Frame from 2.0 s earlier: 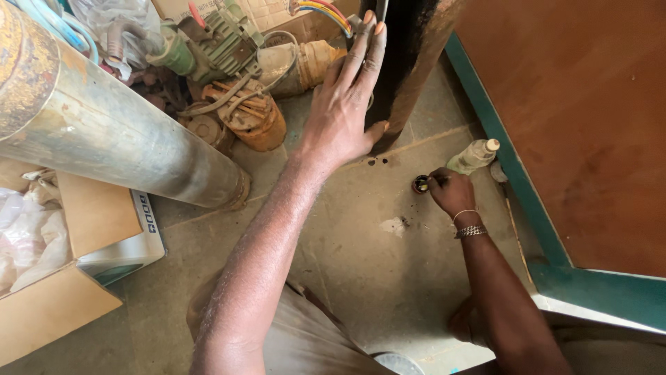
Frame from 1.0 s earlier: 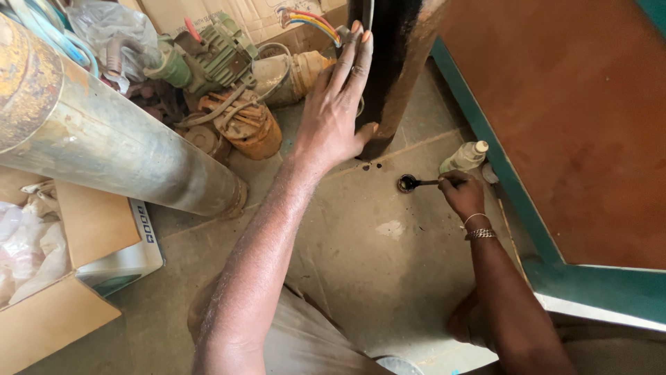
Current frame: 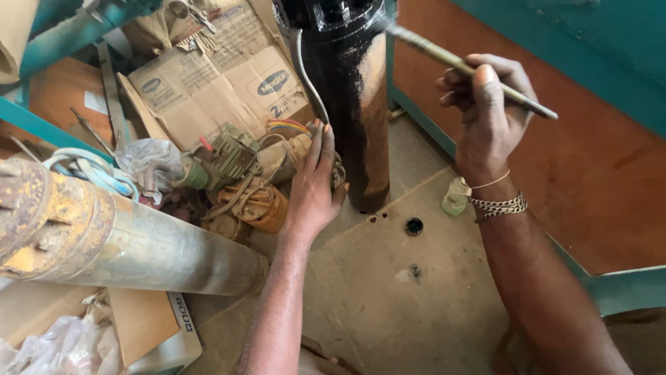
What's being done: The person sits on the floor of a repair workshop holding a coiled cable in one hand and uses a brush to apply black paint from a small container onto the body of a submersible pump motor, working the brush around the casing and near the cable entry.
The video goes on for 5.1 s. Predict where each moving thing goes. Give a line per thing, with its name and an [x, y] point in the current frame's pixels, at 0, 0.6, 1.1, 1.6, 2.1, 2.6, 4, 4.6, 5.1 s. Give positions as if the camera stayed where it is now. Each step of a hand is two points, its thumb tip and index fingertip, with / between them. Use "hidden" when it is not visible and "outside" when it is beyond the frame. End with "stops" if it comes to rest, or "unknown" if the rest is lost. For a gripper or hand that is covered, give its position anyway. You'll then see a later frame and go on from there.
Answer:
thin paintbrush: [466, 70] [447, 100] [441, 103] [428, 114] [418, 118] [426, 114] [423, 155] [423, 172] [428, 222]
left hand: [345, 186]/[324, 125] [343, 186]/[324, 125] [345, 185]/[325, 124] [347, 186]/[326, 123] [348, 186]/[326, 123] [344, 187]/[324, 125] [343, 186]/[326, 124] [324, 188]/[325, 122] [326, 186]/[326, 124]
right hand: [481, 72]/[470, 67] [449, 115]/[445, 108] [438, 117]/[436, 110] [419, 118]/[416, 119] [409, 115]/[406, 113] [417, 109]/[417, 107] [418, 143]/[415, 143] [418, 162]/[417, 162] [428, 218]/[429, 216]

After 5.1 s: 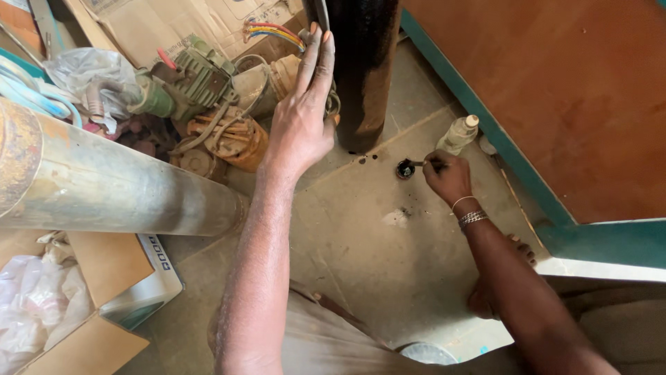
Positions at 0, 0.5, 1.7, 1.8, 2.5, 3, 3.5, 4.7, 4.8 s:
thin paintbrush: [423, 164] [426, 169] [434, 171] [436, 169] [462, 105] [444, 88] [437, 96] [491, 2] [471, 23]
right hand: [424, 159]/[425, 157] [426, 164]/[427, 161] [438, 163]/[437, 162] [441, 160]/[439, 161] [472, 101]/[468, 99] [458, 71]/[449, 71] [442, 80]/[436, 80] [491, 13]/[488, 6] [476, 28]/[472, 23]

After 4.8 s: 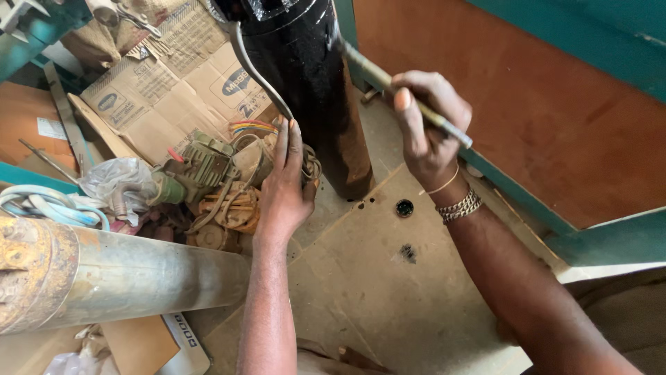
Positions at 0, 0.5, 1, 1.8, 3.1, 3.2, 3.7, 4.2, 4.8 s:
thin paintbrush: [402, 92] [410, 82] [408, 119] [378, 201] [424, 205] [425, 206] [417, 213] [431, 209] [394, 177]
right hand: [405, 96]/[403, 91] [411, 91]/[404, 90] [405, 134]/[403, 132] [376, 196]/[375, 191] [425, 201]/[426, 200] [428, 201]/[428, 199] [417, 216]/[412, 211] [434, 203]/[430, 201] [393, 170]/[387, 174]

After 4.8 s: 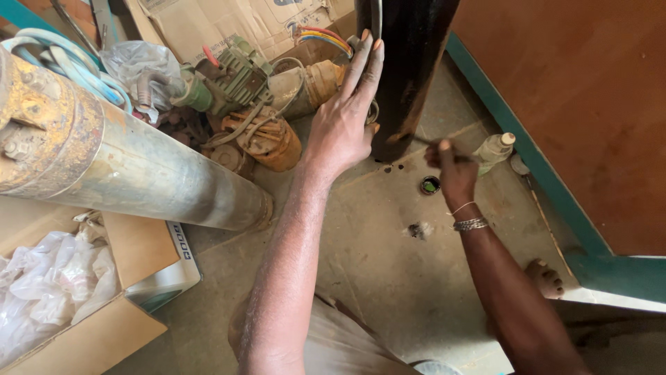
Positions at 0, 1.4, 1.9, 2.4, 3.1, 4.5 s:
thin paintbrush: [441, 148] [447, 149] [437, 141] [459, 148] [447, 135] [450, 150]
left hand: [371, 127]/[375, 37] [358, 127]/[374, 39] [361, 128]/[373, 40] [362, 124]/[378, 36] [355, 126]/[374, 38] [365, 130]/[374, 40]
right hand: [444, 140]/[434, 143] [444, 144]/[436, 139] [442, 150]/[440, 139] [450, 137]/[447, 128] [442, 138]/[440, 133] [451, 139]/[441, 139]

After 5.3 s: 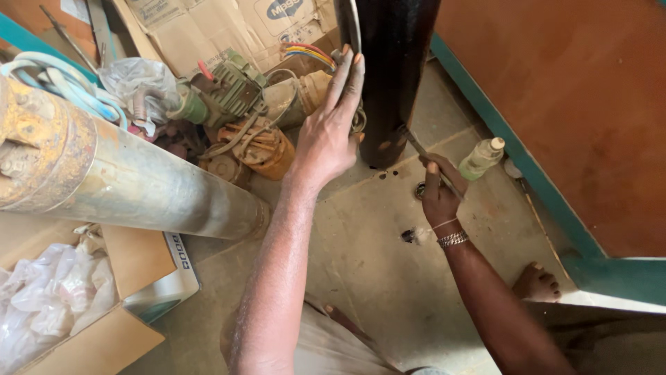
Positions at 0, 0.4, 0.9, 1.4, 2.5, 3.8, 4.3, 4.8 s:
thin paintbrush: [431, 161] [407, 176] [407, 177] [407, 178] [427, 165] [385, 186] [389, 194] [407, 175]
left hand: [347, 134]/[357, 52] [360, 135]/[360, 50] [361, 133]/[359, 49] [354, 130]/[360, 48] [362, 135]/[361, 52] [354, 137]/[360, 53] stops
right hand: [426, 165]/[422, 159] [403, 176]/[400, 173] [401, 189]/[398, 177] [401, 183]/[399, 170] [426, 165]/[421, 161] [380, 196]/[378, 191] [385, 198]/[386, 196] [399, 183]/[400, 181]

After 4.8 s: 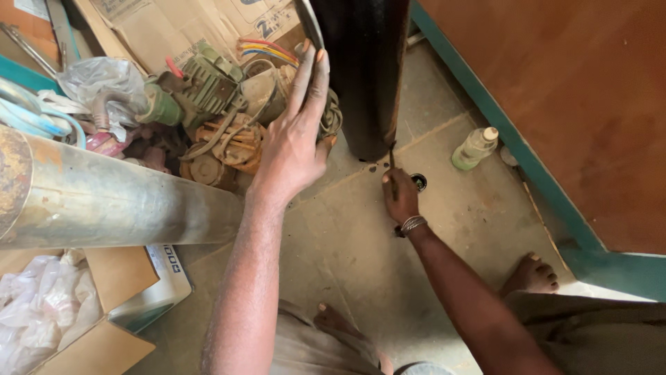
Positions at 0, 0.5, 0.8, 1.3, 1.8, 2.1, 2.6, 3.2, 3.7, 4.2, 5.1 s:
thin paintbrush: [393, 170] [400, 166] [409, 174] [415, 176] [411, 173] [410, 171] [395, 176] [394, 180] [371, 184] [386, 184] [416, 164]
grey power cable: [315, 35] [313, 38] [311, 40] [305, 40] stops
right hand: [386, 178]/[387, 176] [396, 168]/[396, 172] [413, 167]/[407, 167] [416, 168]/[415, 166] [413, 172]/[409, 172] [412, 167]/[409, 167] [397, 178]/[396, 175] [393, 180]/[392, 178] [375, 185]/[375, 183] [377, 190]/[378, 185] [409, 174]/[409, 170]

